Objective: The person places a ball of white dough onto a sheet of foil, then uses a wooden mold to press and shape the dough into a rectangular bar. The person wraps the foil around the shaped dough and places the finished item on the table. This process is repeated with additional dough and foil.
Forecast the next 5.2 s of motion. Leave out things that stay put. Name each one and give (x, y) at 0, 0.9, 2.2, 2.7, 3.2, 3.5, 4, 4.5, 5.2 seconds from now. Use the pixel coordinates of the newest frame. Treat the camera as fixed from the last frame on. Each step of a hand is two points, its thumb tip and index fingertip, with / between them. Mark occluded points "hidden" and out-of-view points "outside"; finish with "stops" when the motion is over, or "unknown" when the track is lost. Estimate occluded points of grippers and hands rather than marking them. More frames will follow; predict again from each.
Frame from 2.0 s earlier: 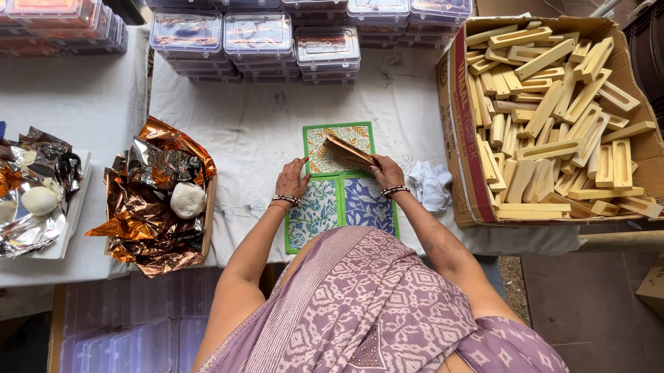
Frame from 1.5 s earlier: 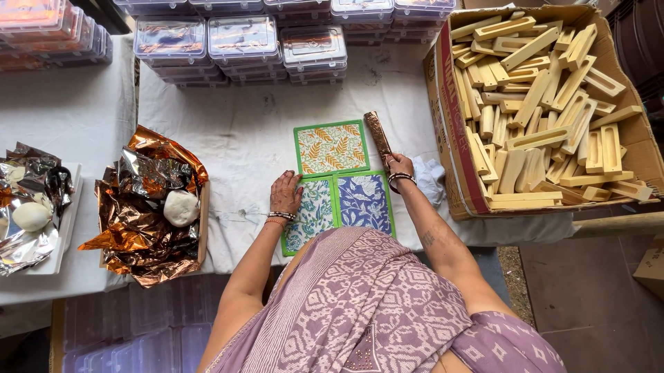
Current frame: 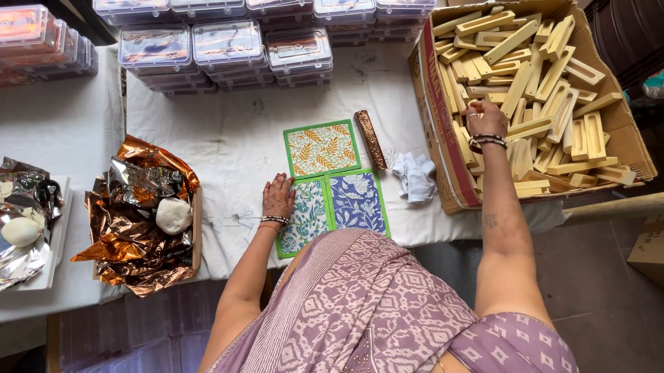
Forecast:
wooden mold half: hidden hidden hidden hidden (471, 85) (466, 67) (318, 177) (323, 173) (361, 148)
wooden mold half: hidden (472, 82) (471, 84) (474, 80) (492, 71) (502, 57) (323, 171) (324, 179) (324, 179)
white wiping cloth: (415, 176) (415, 176) (415, 176) (415, 176) (415, 176) (415, 176) (415, 176) (415, 173) (335, 162)
left hand: (294, 191)/(292, 177) (293, 193)/(290, 179) (294, 193)/(292, 178) (295, 197)/(292, 180) (295, 198)/(292, 182) (293, 198)/(290, 181) (294, 193)/(286, 167) (308, 181)/(309, 165) (351, 170)/(354, 164)
right hand: (470, 108)/(472, 106) (467, 102)/(475, 93) (460, 113)/(465, 102) (466, 99)/(472, 95) (480, 88)/(482, 99) (497, 87)/(489, 97) (349, 164)/(347, 165) (406, 186)/(407, 172) (341, 163)/(337, 158)

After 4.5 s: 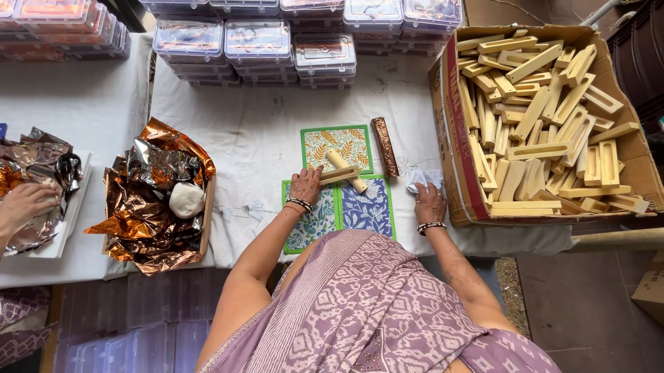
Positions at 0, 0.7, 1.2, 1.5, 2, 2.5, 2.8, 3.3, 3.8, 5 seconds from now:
wooden mold half: (334, 176) (374, 155) (355, 158) (367, 172) (346, 133) (355, 177) (362, 169) (367, 164) (356, 178) (304, 172)
wooden mold half: (347, 171) (347, 171) (347, 171) (347, 171) (347, 171) (347, 171) (347, 171) (347, 171) (347, 171) (339, 192)
white wiping cloth: (426, 182) (353, 162) (383, 148) (373, 151) (352, 170) (386, 164) (391, 143) (382, 130) (358, 156) (359, 194)
left hand: (319, 183)/(322, 167) (363, 175)/(366, 170) (340, 158)/(353, 156) (362, 168)/(366, 177) (344, 150)/(349, 145) (352, 183)/(353, 163) (353, 164)/(361, 174) (367, 174)/(362, 175) (349, 166)/(356, 179) (336, 204)/(332, 190)
right hand: (415, 196)/(417, 182) (356, 165)/(352, 161) (396, 151)/(392, 145) (375, 147)/(376, 148) (353, 153)/(347, 152) (372, 153)/(374, 152) (400, 128)/(403, 129) (386, 122)/(382, 129) (354, 155)/(353, 147) (363, 204)/(357, 185)

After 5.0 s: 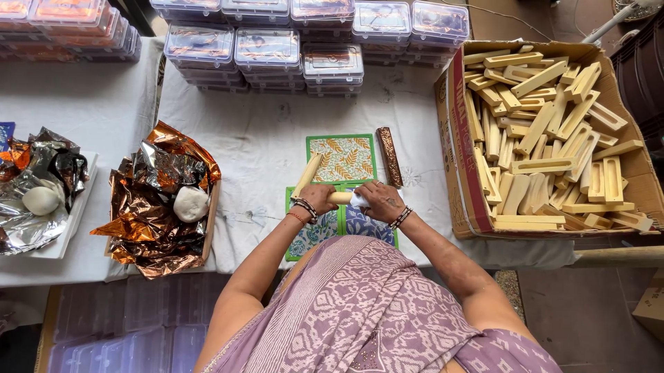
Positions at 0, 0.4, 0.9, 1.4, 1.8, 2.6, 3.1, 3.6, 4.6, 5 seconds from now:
wooden mold half: (341, 197) (346, 190) (360, 172) (366, 166) (362, 148) (367, 187) (377, 159) (373, 161) (378, 177) (366, 180)
white wiping cloth: (360, 200) (361, 174) (377, 149) (357, 161) (383, 160) (398, 178) (352, 174) (399, 152) (399, 141) (371, 151)
left hand: (337, 209)/(333, 195) (335, 169)/(352, 182) (350, 167)/(354, 177) (348, 169)/(353, 179) (352, 168)/(352, 167) (358, 199)/(362, 189) (336, 165)/(355, 183) (353, 173)/(360, 183) (362, 179)/(370, 186) (354, 172)/(356, 188)
right hand: (363, 209)/(358, 191) (364, 169)/(362, 155) (371, 135)/(378, 140) (349, 160)/(352, 156) (406, 135)/(386, 141) (379, 177)/(383, 170) (343, 179)/(349, 165) (421, 128)/(405, 132) (394, 134)/(401, 135) (362, 150)/(364, 145)

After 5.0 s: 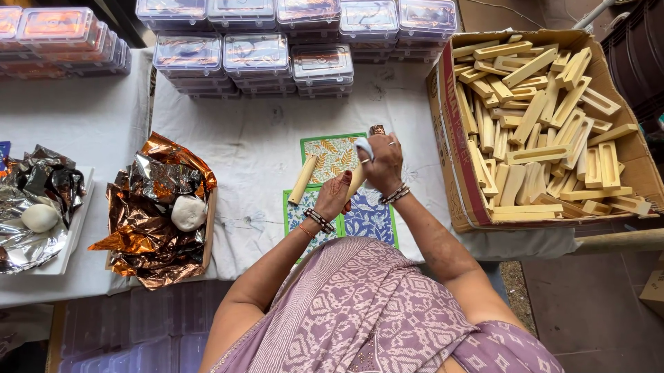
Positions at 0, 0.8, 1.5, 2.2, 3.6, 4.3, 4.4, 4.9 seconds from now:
wooden mold half: (303, 179) (303, 179) (318, 167) (345, 164) (344, 192) (341, 205) stops
wooden mold half: (357, 179) (352, 173) (327, 165) (359, 150) (346, 187) (342, 200) stops
white wiping cloth: (364, 150) (402, 164) (434, 195) stops
left hand: (349, 172)/(353, 188) (354, 189)/(349, 188) (329, 185)/(323, 186) (346, 165)/(343, 151) (341, 192)/(339, 180) (331, 206)/(330, 192) (324, 200)/(321, 186) (184, 187)/(176, 183)
right hand: (357, 149)/(359, 144) (397, 148)/(401, 152) (397, 177)/(412, 161) (361, 167)/(366, 153) (354, 202)/(354, 185) (355, 208)/(353, 193) stops

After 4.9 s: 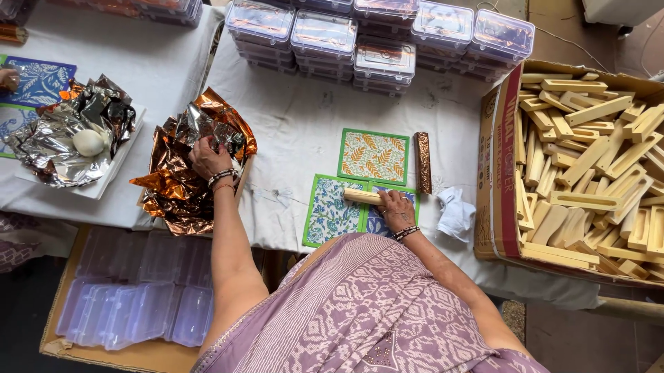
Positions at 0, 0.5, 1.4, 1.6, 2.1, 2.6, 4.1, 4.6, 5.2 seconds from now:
copper and silver foil sheet: (211, 132) (208, 137) (198, 110) (195, 90) (332, 116) (351, 138) (375, 165) (362, 155) (349, 157)
left hand: (220, 143)/(213, 138) (210, 149)/(209, 149) (168, 98)/(164, 103) (169, 94)/(166, 97) (302, 115)/(306, 114) (308, 127)/(314, 126) (351, 160)/(343, 158) (347, 167)/(339, 143) (341, 185)/(344, 170)
right hand: (379, 208)/(379, 192) (380, 209)/(379, 193) (381, 209)/(381, 193) (381, 208)/(381, 191) (381, 208)/(380, 192) (380, 210)/(379, 189) (386, 189)/(387, 185) (380, 189)/(389, 182) (382, 216)/(383, 196)

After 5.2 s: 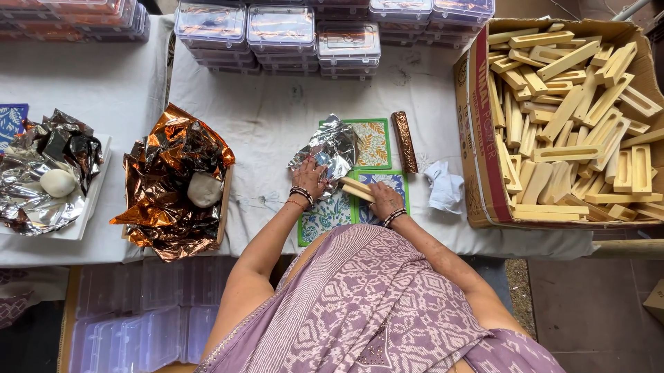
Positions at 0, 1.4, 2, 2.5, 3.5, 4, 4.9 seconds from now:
wooden mold half: (359, 194) (371, 154) (353, 159) (352, 161) (371, 169) (352, 163) (342, 180)
wooden mold half: (361, 188) (376, 149) (370, 141) (358, 163) (373, 166) (354, 160) (342, 176)
copper and silver foil sheet: (326, 153) (344, 166) (344, 166) (344, 166) (337, 165) (340, 149) (341, 147)
left hand: (325, 183)/(325, 166) (360, 163)/(354, 152) (341, 144)/(340, 143) (334, 143)/(343, 143) (332, 212)/(336, 192) (332, 184)/(334, 164) (331, 187)/(330, 184)
right hand: (371, 206)/(368, 186) (370, 171)/(379, 154) (378, 149)/(374, 152) (362, 166)/(366, 155) (377, 183)/(382, 167) (363, 174)/(362, 156) (356, 186)/(348, 169)

